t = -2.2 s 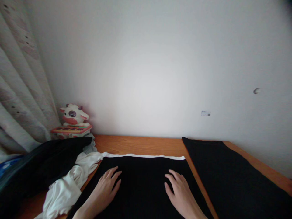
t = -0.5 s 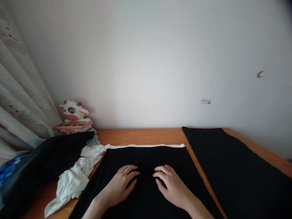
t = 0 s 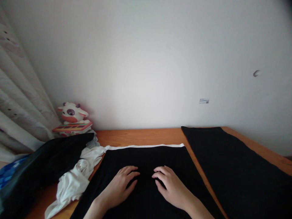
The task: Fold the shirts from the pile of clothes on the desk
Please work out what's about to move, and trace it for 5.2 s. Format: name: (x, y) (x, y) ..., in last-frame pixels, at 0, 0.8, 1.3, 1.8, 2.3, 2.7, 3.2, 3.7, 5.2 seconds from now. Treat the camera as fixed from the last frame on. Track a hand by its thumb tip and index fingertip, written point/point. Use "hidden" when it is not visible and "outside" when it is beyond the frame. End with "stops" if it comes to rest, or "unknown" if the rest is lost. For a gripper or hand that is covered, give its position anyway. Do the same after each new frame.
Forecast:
left hand: (135, 182)/(142, 174) (134, 180)/(138, 171) (131, 176)/(130, 165) (131, 176)/(130, 164) (131, 176)/(130, 164) (132, 176)/(130, 164) (125, 169)/(119, 160) (121, 167)/(114, 159) (133, 176)/(131, 164)
right hand: (158, 181)/(151, 179) (157, 181)/(151, 179) (158, 181)/(151, 180) (158, 181)/(151, 179) (158, 182)/(151, 179) (157, 181)/(151, 179) (162, 169)/(168, 158) (173, 165)/(180, 157) unknown

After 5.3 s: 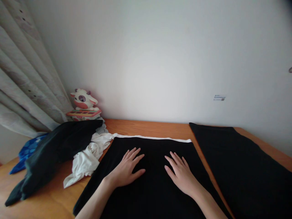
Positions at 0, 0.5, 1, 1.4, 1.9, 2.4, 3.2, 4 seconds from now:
left hand: (144, 172)/(145, 156) (145, 172)/(145, 158) (139, 164)/(137, 152) (139, 164)/(137, 152) (139, 164)/(137, 152) (139, 163)/(137, 152) (127, 149)/(124, 145) (126, 144)/(125, 145)
right hand: (165, 166)/(165, 157) (165, 166)/(165, 157) (154, 183)/(149, 170) (155, 180)/(152, 169) (160, 172)/(158, 165) (176, 159)/(176, 152) (181, 156)/(182, 151) (182, 152)/(182, 151)

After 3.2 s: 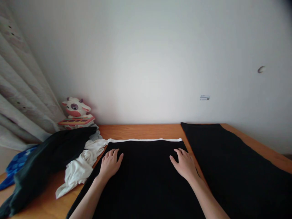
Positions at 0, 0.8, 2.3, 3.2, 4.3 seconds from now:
black shirt with white trim: (145, 177) (144, 172) (161, 181) (262, 177) (180, 152)
left hand: (121, 154)/(118, 149) (120, 148)/(119, 150) (134, 139)/(134, 139) (201, 174)/(205, 170) (132, 144)/(132, 145)
right hand: (172, 155)/(174, 150) (173, 151)/(174, 151) (197, 172)/(199, 177) (248, 185)/(247, 184) (157, 154)/(162, 161)

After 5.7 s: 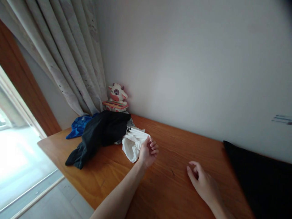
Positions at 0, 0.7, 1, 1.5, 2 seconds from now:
white shirt: (135, 144) (146, 153) (148, 159) (147, 155) (176, 159)
dark green-black garment: (101, 130) (110, 135) (114, 137) stops
left hand: (151, 136)/(149, 142) (166, 149)/(171, 155) (174, 155)/(185, 172) (182, 173)/(178, 156) (155, 151)/(159, 144)
right hand: (188, 167)/(190, 165) (172, 175)/(170, 161) (172, 180)/(172, 176) (182, 166)/(181, 164) (216, 165)/(217, 170)

